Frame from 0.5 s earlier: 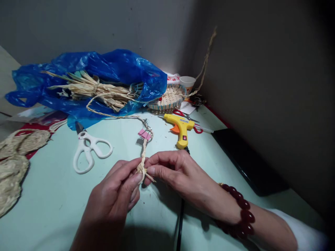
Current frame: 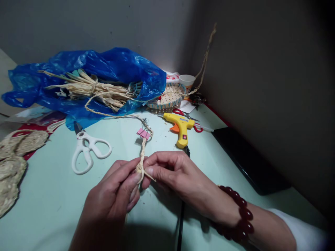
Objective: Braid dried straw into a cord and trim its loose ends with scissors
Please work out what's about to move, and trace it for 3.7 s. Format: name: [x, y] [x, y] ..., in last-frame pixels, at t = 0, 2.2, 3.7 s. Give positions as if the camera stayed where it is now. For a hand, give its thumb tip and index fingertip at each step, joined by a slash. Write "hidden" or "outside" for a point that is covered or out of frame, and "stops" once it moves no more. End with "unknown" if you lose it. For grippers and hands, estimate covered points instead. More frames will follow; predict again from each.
braided straw cord: [142, 159] [145, 160] [148, 163]
right hand: [146, 171]/[143, 179] [144, 175]/[151, 175] [156, 198]/[153, 199]

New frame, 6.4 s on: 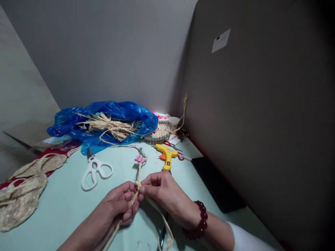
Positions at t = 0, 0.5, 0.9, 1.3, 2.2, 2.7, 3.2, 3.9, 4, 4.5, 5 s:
braided straw cord: [139, 177] [138, 180] [137, 183] [137, 182] [136, 182] [134, 182] [136, 181] [138, 180] [139, 179] [138, 182] [139, 185]
left hand: [141, 196]/[140, 198] [142, 190]/[134, 204] [143, 195]/[132, 210] [141, 191]/[133, 206] [135, 199]/[132, 218] [135, 211]/[139, 229] unknown
right hand: [136, 189]/[137, 196] [145, 195]/[142, 204] [143, 206]/[140, 212] [140, 217]/[133, 216] [135, 194]/[136, 207] [138, 195]/[137, 209] [138, 198]/[134, 209] [142, 199]/[140, 214] [143, 198]/[144, 212] [143, 199]/[139, 207] [145, 202]/[141, 198]

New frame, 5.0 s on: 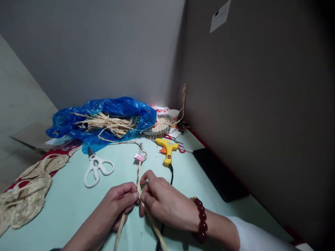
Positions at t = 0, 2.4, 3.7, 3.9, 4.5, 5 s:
braided straw cord: [139, 180] hidden [129, 155] [131, 155] [130, 165] [130, 174]
pink binder clip: [139, 158] [136, 151] [135, 148] [136, 149] [138, 152] [132, 170]
right hand: [146, 196]/[141, 192] [136, 145]/[135, 145] [135, 142]/[146, 142] [134, 145]/[148, 142] [138, 147]/[143, 147] [132, 165]/[133, 167]

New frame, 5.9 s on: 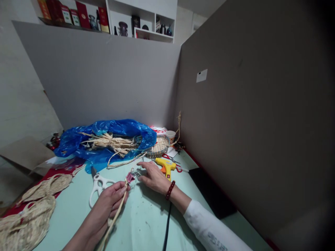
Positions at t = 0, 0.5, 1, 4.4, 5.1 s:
braided straw cord: [127, 183] [128, 178] [130, 179] [133, 176] [134, 179]
pink binder clip: [129, 178] [130, 172] [133, 173] [136, 172] [137, 175]
left hand: [130, 186]/[129, 189] [130, 178]/[132, 179] [132, 179]/[133, 178] [136, 175]/[135, 172] [138, 179]/[137, 177]
right hand: [140, 179]/[136, 170] [144, 166]/[143, 169] [142, 160]/[140, 162] [139, 170]/[140, 165] [140, 160]/[141, 158]

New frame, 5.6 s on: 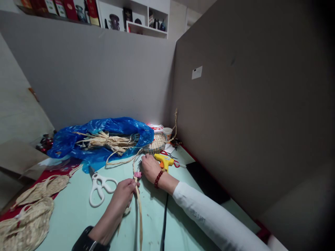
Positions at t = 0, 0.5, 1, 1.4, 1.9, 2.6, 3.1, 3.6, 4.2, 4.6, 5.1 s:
braided straw cord: [136, 179] [138, 180] [141, 180] [141, 181] [141, 180] [143, 179] [143, 181] stops
left hand: [140, 180]/[140, 179] [141, 180]/[141, 179] [144, 183]/[144, 188] [142, 182]/[141, 192] [140, 187]/[144, 197] [140, 180]/[140, 184] [147, 182]/[146, 182] [146, 183]/[144, 182] [145, 186]/[145, 188] [145, 188]/[144, 188] [153, 199]/[152, 204]
right hand: [139, 167]/[140, 161] [141, 184]/[141, 193] [146, 183]/[145, 190] [143, 184]/[143, 188] [144, 186]/[144, 187] [142, 181]/[145, 185] [147, 186]/[145, 184] [147, 201]/[142, 196] [145, 182]/[143, 189] [144, 185]/[143, 193] [146, 187]/[144, 193]

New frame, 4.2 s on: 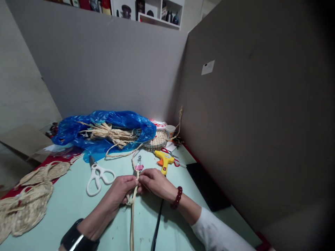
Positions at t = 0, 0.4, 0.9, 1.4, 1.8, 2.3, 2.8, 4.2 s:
left hand: [142, 181]/[142, 183] [142, 183]/[141, 183] [149, 195]/[147, 200] [140, 181]/[139, 182] [144, 183]/[142, 180] [143, 182]/[141, 178] [141, 183]/[141, 182] [135, 208]/[144, 199]
right hand: [142, 177]/[139, 184] [141, 180]/[140, 188] [142, 182]/[140, 188] [140, 181]/[137, 189] [142, 184]/[139, 191] [141, 192]/[139, 192] [137, 182]/[138, 189] [140, 185]/[139, 187]

